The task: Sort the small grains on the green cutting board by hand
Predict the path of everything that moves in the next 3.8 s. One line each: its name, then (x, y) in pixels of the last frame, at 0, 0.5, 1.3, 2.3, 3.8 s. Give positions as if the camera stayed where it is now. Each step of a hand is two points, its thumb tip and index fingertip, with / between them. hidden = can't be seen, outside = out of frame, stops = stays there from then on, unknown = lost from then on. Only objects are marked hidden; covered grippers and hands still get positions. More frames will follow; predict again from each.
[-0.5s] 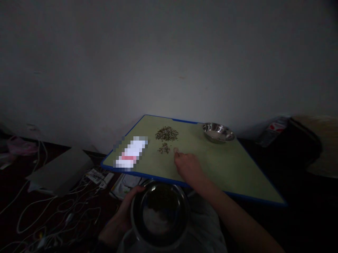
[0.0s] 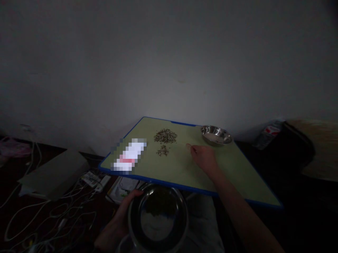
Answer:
clear pinkish plastic scraper: (189, 148) (193, 157) (195, 146) (189, 142) (196, 147)
right hand: (190, 147)/(192, 153) (198, 154)/(194, 157) (198, 142)/(195, 145) (204, 147)/(194, 143) (200, 143)/(198, 145)

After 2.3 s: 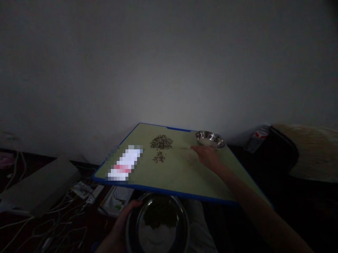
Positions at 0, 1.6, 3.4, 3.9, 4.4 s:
clear pinkish plastic scraper: (184, 148) (192, 153) (170, 149) (163, 150) (159, 153)
right hand: (199, 152)/(190, 148) (195, 148)/(194, 150) (176, 149)/(170, 146) (170, 150)/(163, 147) (165, 152)/(158, 150)

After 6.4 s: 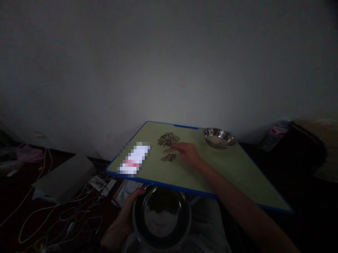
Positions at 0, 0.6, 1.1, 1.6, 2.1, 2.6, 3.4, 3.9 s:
clear pinkish plastic scraper: (170, 150) (174, 155) (174, 153) (174, 152) (174, 151) (172, 156) stops
right hand: (177, 149)/(169, 149) (176, 151)/(174, 158) unknown

